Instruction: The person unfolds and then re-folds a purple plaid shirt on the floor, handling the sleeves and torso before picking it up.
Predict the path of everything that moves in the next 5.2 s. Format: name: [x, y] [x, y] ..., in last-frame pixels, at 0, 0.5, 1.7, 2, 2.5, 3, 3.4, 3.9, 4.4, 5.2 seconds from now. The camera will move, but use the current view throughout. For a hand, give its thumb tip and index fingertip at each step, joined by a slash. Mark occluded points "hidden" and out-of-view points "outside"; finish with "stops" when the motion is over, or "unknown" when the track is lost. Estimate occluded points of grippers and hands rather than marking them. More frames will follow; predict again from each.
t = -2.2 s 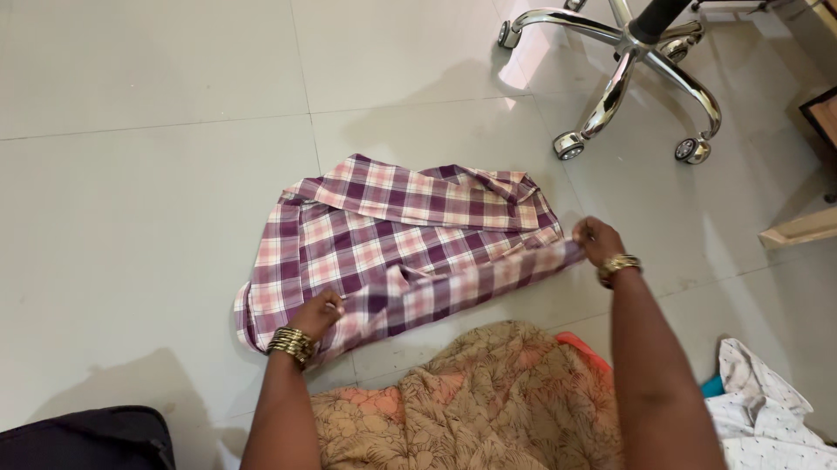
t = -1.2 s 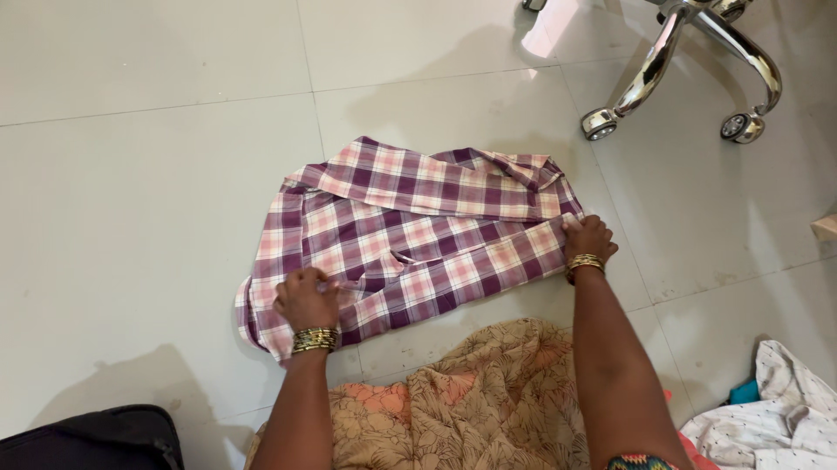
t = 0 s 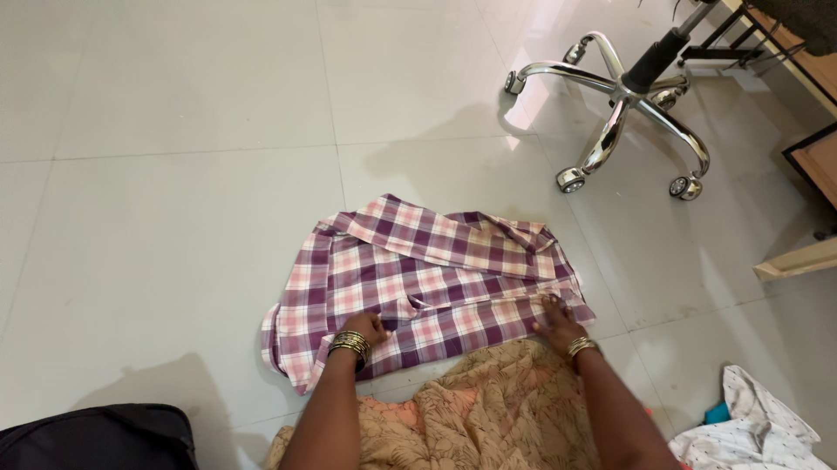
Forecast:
purple plaid shirt: [421, 287] [418, 292] [421, 310] [420, 311] [425, 316] [427, 313] [423, 311] [427, 305] stops
left hand: [390, 336]/[381, 339] [308, 269]/[326, 270] [350, 284]/[347, 286] [349, 284]/[349, 293] [349, 287]/[350, 293] [352, 292]/[349, 298] [360, 303]/[349, 305] [337, 277]/[311, 273] [324, 273]/[307, 265] [335, 317]/[321, 316]
right hand: [533, 320]/[545, 294] [447, 232]/[453, 217] [521, 268]/[522, 259] [541, 241]/[540, 240] [562, 278]/[561, 270] [464, 281]/[463, 278] [413, 338]/[411, 332] [400, 303]/[405, 292] [401, 300]/[407, 292] [405, 289]/[410, 288]

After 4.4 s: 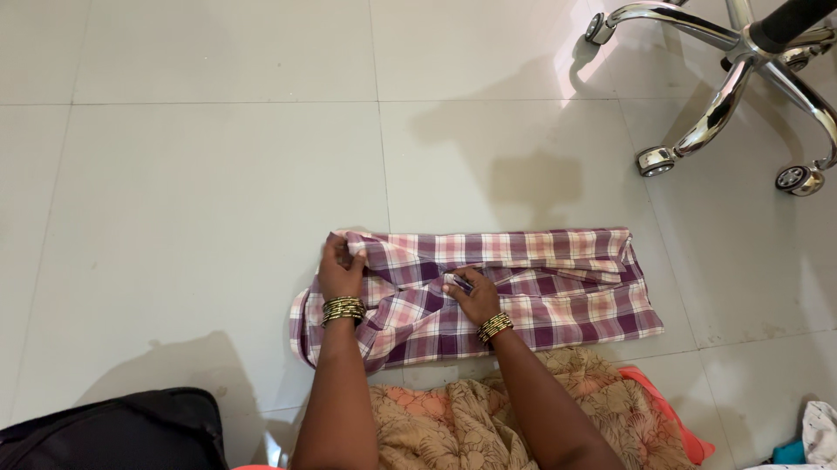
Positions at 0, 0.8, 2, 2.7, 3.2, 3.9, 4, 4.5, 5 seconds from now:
purple plaid shirt: [473, 295] [477, 291] [464, 293] [462, 295] [464, 294] [458, 288] stops
left hand: [363, 252]/[345, 242] [373, 299]/[358, 295] [431, 303]/[412, 260] [430, 306]/[411, 259] [429, 305]/[408, 258] [404, 290]/[392, 272] [399, 292]/[386, 275] [383, 279]/[378, 276] [375, 276]/[370, 272]
right hand: [444, 287]/[451, 278] [449, 274]/[454, 273] [599, 267]/[622, 263] [628, 280]/[613, 275] [528, 257]/[539, 239] [580, 287]/[576, 280] [587, 292]/[579, 281] [594, 271]/[593, 270] [569, 268]/[588, 259]

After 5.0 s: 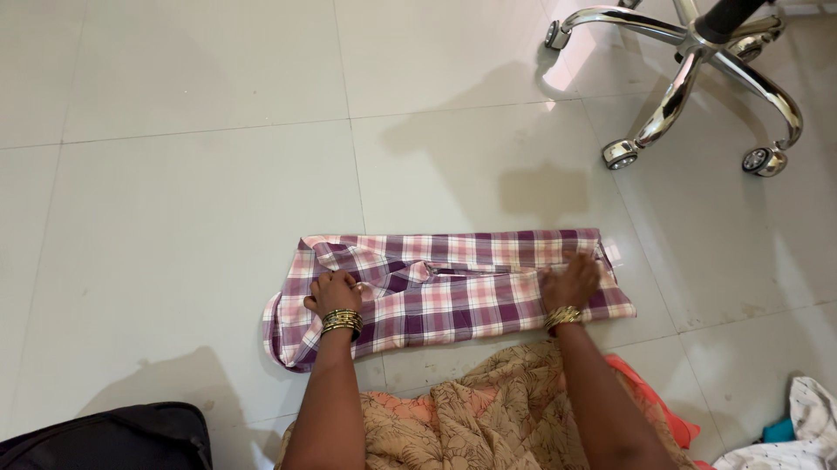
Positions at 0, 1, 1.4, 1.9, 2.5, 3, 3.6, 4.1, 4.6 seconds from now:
purple plaid shirt: [445, 291] [466, 278] [476, 289] [477, 291] [471, 295] [461, 297] stops
left hand: [357, 287]/[353, 284] [346, 276]/[338, 278] [347, 271]/[345, 278] [349, 289]/[343, 295] [347, 309]/[340, 314] [394, 301]/[376, 275] [382, 294]/[366, 269] stops
right hand: [549, 265]/[567, 254] [441, 322]/[443, 284] [444, 333]/[446, 294] [426, 305]/[427, 296] [377, 305]/[378, 297] [386, 304]/[377, 282] [546, 284]/[569, 262] [577, 252]/[573, 247] [497, 239]/[506, 223]

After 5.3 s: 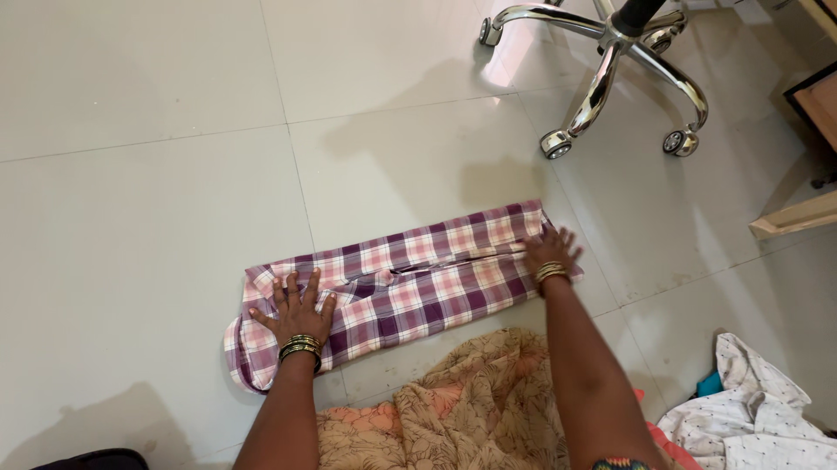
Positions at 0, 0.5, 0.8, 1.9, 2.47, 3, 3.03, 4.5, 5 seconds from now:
purple plaid shirt: [403, 290] [404, 285] [404, 290] [405, 288] [415, 274] [428, 274] [428, 274] [406, 320] [416, 309]
left hand: [331, 296]/[314, 273] [331, 296]/[312, 272] [333, 297]/[313, 273] [329, 296]/[310, 272] [276, 289]/[288, 275] [236, 469]/[233, 459] outside/[231, 466] outside outside
right hand: [528, 240]/[553, 225] [416, 309]/[429, 271] [521, 268]/[544, 249] [435, 289]/[448, 255] [418, 300]/[423, 265] [406, 334]/[406, 302] [404, 338]/[403, 306] [313, 336]/[300, 308] [305, 364]/[306, 343]

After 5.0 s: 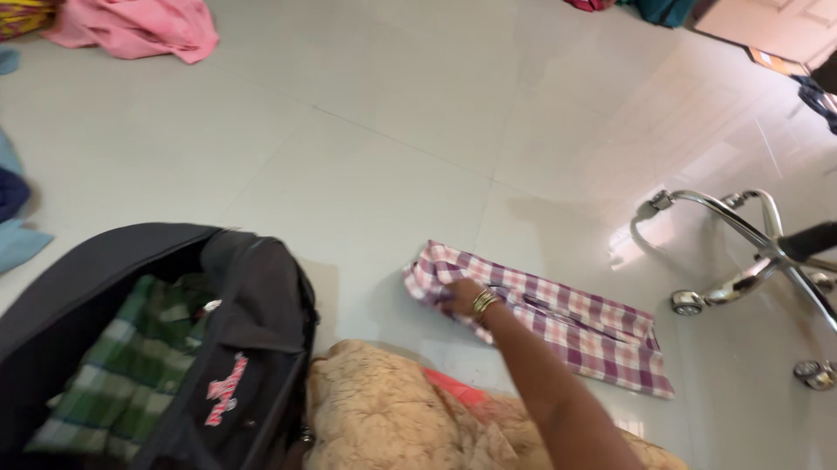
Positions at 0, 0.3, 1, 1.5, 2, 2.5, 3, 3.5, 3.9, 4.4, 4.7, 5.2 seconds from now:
purple plaid shirt: [536, 317] [546, 295] [574, 296] [570, 225] [491, 281] [499, 285] [500, 272] [547, 261] [558, 263] [558, 258] [555, 252] [561, 245]
left hand: [338, 353]/[319, 318] [342, 358]/[317, 313] [482, 218]/[482, 224] [486, 74]/[499, 58] [468, 353]/[450, 308] [466, 360]/[460, 308] [481, 328]/[471, 312] [440, 263]/[425, 254] [384, 259]/[339, 242] [349, 227]/[339, 228] [337, 227]/[328, 225] [391, 233]/[385, 228]
right hand: [439, 308]/[442, 298] [509, 267]/[505, 253] [702, 306]/[698, 288] [758, 170]/[776, 158] [523, 368]/[513, 313] [543, 369]/[527, 307] [498, 340]/[525, 293] [537, 298]/[571, 272] [513, 315]/[538, 280] [512, 322]/[534, 279] [516, 306]/[548, 273] [506, 262]/[529, 251]

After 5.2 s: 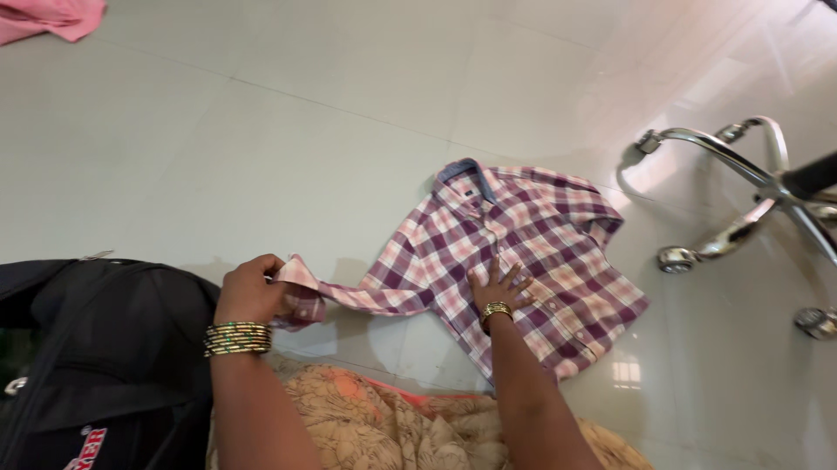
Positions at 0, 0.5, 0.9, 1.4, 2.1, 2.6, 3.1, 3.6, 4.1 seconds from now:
purple plaid shirt: [517, 261] [466, 253] [489, 274] [481, 270] [481, 269] [477, 265] stops
left hand: [288, 282]/[284, 274] [245, 263]/[234, 259] [350, 273]/[356, 264] [392, 274]/[375, 263] [455, 325]/[448, 328] [459, 325]/[456, 325] [462, 328]/[452, 331] [469, 330]/[462, 332] [471, 332]/[462, 336]
right hand: [467, 274]/[495, 257] [477, 339]/[475, 309] [511, 357]/[510, 332] [450, 343]/[448, 328] [467, 333]/[476, 315] [466, 330]/[465, 327] [465, 334]/[470, 336] [475, 332]/[474, 330] [477, 329]/[480, 330]

